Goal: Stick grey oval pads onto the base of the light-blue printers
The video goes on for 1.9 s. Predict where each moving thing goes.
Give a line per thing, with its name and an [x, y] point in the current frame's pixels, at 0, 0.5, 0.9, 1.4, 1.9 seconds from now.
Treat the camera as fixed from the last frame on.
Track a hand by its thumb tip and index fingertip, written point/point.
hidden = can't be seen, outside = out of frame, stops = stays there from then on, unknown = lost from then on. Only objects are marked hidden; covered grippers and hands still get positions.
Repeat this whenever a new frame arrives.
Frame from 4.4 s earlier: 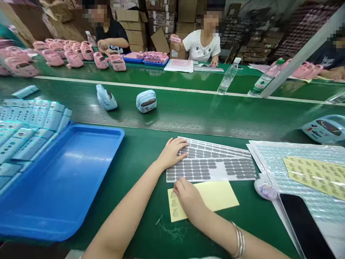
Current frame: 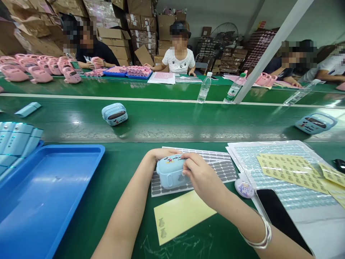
right hand: [188, 168]/[186, 174] [204, 167]/[202, 173] [194, 193]/[191, 200] [172, 211]/[168, 217] [198, 175]/[195, 175]

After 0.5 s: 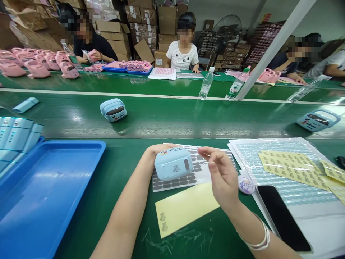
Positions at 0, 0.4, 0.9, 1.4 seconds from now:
right hand: [206, 162]/[204, 168] [196, 189]/[193, 195] [174, 206]/[170, 212] [199, 171]/[196, 171]

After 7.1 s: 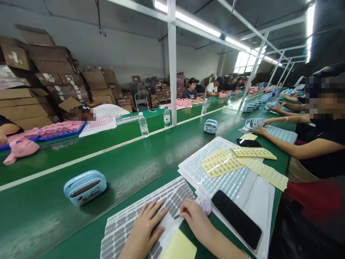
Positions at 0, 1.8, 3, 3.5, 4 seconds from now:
light-blue mini printer: [211, 127] hidden [64, 229] [79, 228] [94, 228]
grey oval pad: hidden hidden [164, 199] [106, 256] outside
left hand: [162, 224]/[168, 208] [152, 224]/[156, 209] [86, 237]/outside unknown

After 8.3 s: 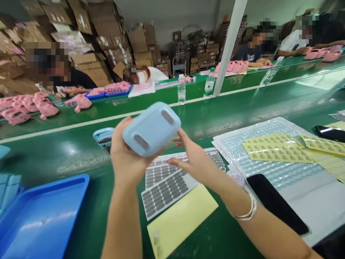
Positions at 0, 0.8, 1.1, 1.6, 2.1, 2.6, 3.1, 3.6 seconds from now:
light-blue mini printer: [152, 129] [162, 158] [165, 159] [165, 160] [166, 162] [166, 162] [167, 161] [165, 159]
grey oval pad: [141, 141] [156, 159] [160, 161] [160, 161] [161, 162] [161, 162] [162, 161] [159, 159]
small printed clear sticker: [156, 240] [156, 240] [156, 240] [169, 213] [169, 187] [170, 170] [170, 157] [167, 154]
left hand: [162, 143]/[137, 118] [169, 169]/[154, 159] [172, 172]/[156, 157] stops
right hand: [169, 160]/[172, 135] [162, 227]/[160, 234] [160, 227]/[160, 232] [169, 202]/[171, 208] [168, 151]/[171, 156] [169, 153]/[170, 157] [173, 146]/[174, 149] [173, 213]/[173, 218]

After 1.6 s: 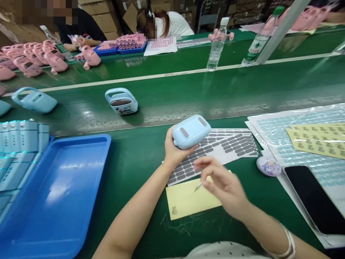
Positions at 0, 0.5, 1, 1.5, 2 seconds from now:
small printed clear sticker: [198, 186] [197, 161] [197, 143] [196, 130] [193, 126]
right hand: [202, 177]/[203, 183] [203, 120]/[208, 127] [201, 124]/[203, 129] [214, 115]/[213, 119] [198, 186]/[199, 191]

